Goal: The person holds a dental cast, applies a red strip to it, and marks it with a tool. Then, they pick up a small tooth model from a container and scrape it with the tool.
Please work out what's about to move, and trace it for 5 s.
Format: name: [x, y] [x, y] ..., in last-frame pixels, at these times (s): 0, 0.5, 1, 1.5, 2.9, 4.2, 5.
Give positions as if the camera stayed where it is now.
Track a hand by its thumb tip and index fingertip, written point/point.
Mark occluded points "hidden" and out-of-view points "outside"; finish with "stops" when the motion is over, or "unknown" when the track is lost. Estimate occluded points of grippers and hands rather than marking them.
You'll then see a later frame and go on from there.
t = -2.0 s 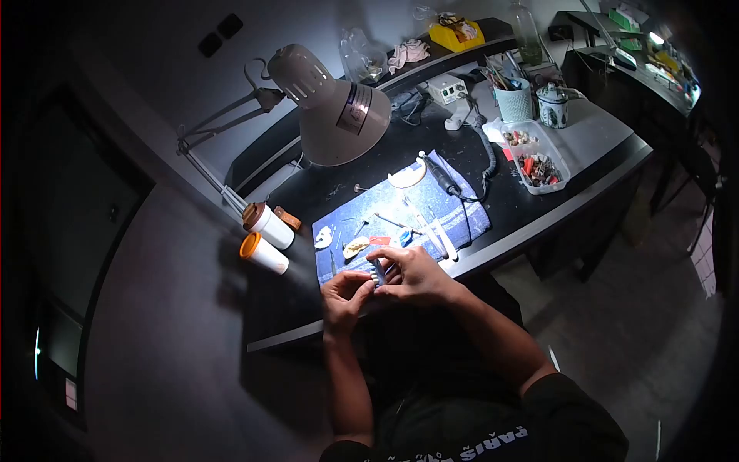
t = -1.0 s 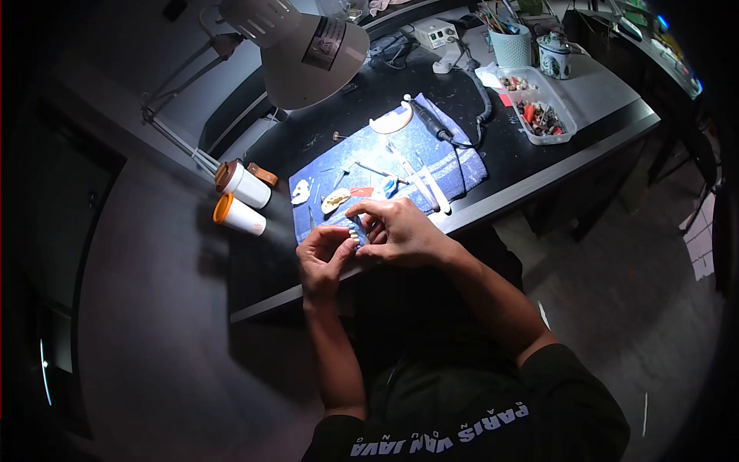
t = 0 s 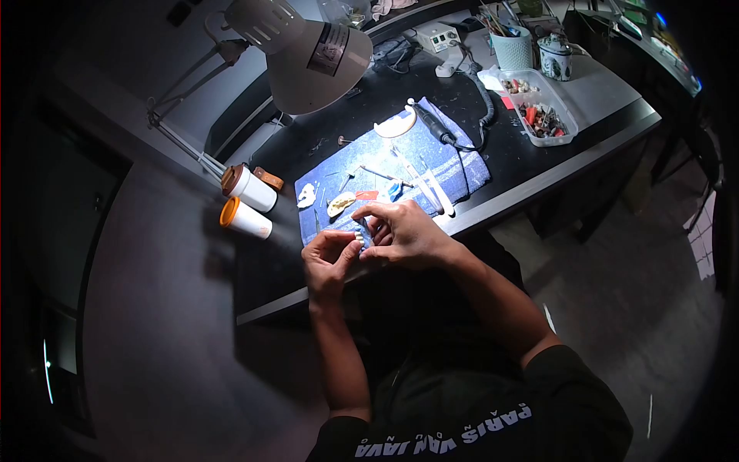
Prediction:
right hand: [363, 257]/[356, 222] [363, 257]/[356, 221] [365, 257]/[355, 220] [359, 254]/[363, 218] [368, 247]/[364, 232] stops

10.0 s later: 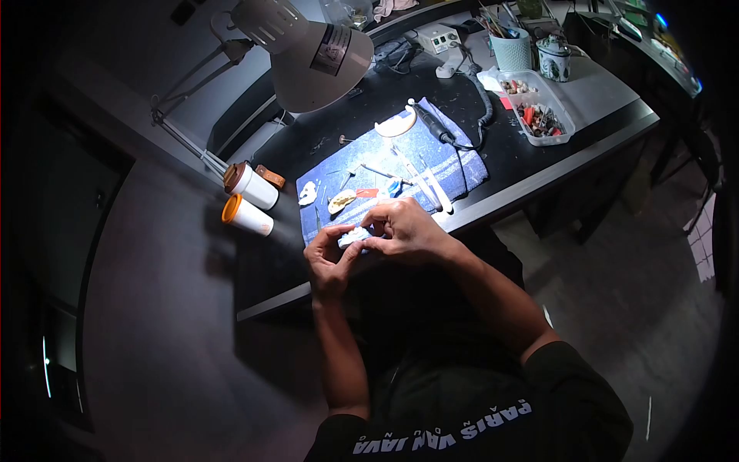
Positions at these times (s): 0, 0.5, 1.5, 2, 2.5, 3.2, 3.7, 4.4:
blue and white dental cast: [354, 238] [354, 237] [356, 239] [356, 231] [338, 175] [350, 190] stops
left hand: [360, 243]/[352, 228] [358, 242]/[350, 227] [356, 241]/[352, 228] [361, 237]/[355, 223] [342, 183]/[343, 174] [353, 199]/[348, 186] stops
right hand: [364, 243]/[366, 228] [366, 244]/[367, 229] [366, 245]/[366, 229] [369, 237]/[368, 223] [347, 175]/[341, 163] [361, 196]/[352, 178] stops

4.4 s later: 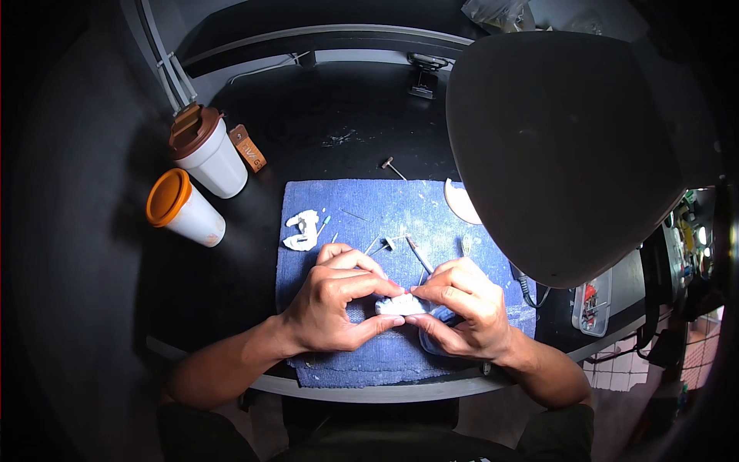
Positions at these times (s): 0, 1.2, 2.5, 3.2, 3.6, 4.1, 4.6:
right hand: [410, 323]/[415, 297] [409, 320]/[411, 296] [413, 324]/[413, 297] [414, 326]/[416, 301] [416, 330]/[417, 306] [417, 334]/[424, 308] [426, 328]/[421, 303]

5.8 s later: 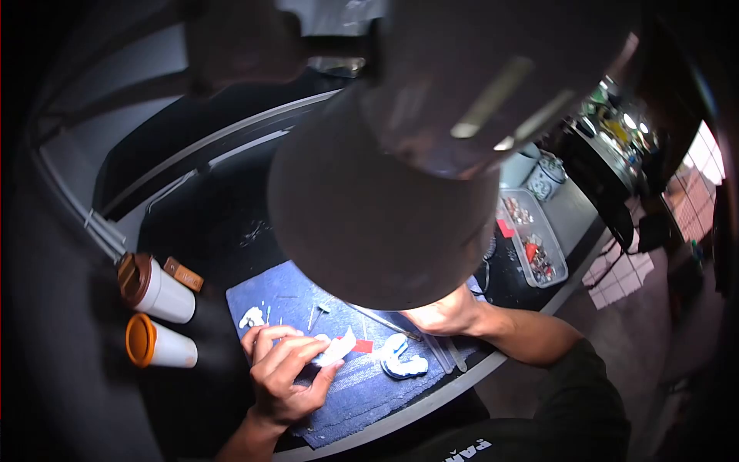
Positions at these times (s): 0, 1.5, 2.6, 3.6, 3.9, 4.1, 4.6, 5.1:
blue and white dental cast: [336, 349] [343, 353] [326, 343] [326, 344] [328, 345] [330, 347] [341, 356] [347, 362]
silver pen-shaped tool: [382, 320] [382, 320] [374, 313] [382, 306] [383, 282] [405, 302] [426, 335] [419, 356]
left hand: [336, 364]/[324, 348] [346, 367]/[336, 347] [329, 356]/[316, 340] [334, 357]/[319, 339] [335, 361]/[320, 342] [338, 362]/[325, 343] [349, 369]/[340, 352] [356, 374]/[345, 356]
right hand: [394, 295]/[397, 296] [378, 348]/[369, 329] [382, 326]/[379, 310] [390, 314]/[380, 302] [390, 300]/[374, 296] [403, 300]/[385, 292] [396, 346]/[389, 336] [388, 365]/[375, 356]

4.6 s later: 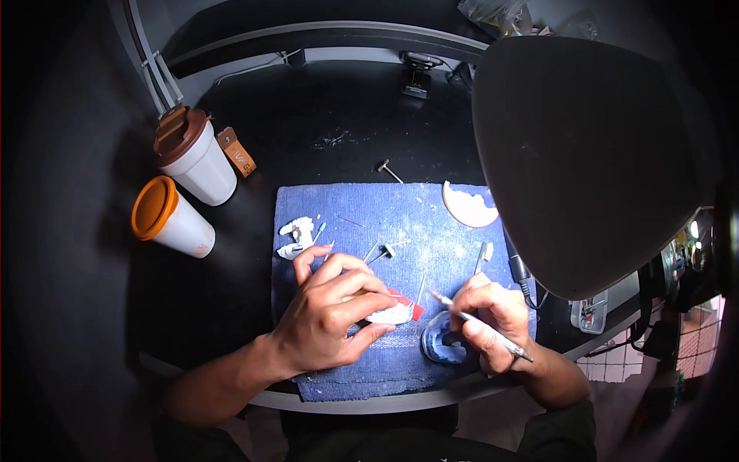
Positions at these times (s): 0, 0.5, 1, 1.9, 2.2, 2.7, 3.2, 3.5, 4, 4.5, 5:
blue and white dental cast: [389, 313] [392, 323] [391, 325] stops
silver pen-shaped tool: [483, 327] [464, 345] stops
left hand: [390, 330]/[391, 308] [394, 339]/[395, 314] stops
right hand: [462, 328]/[456, 313] [441, 345]/[432, 329] [442, 343]/[433, 335] stops

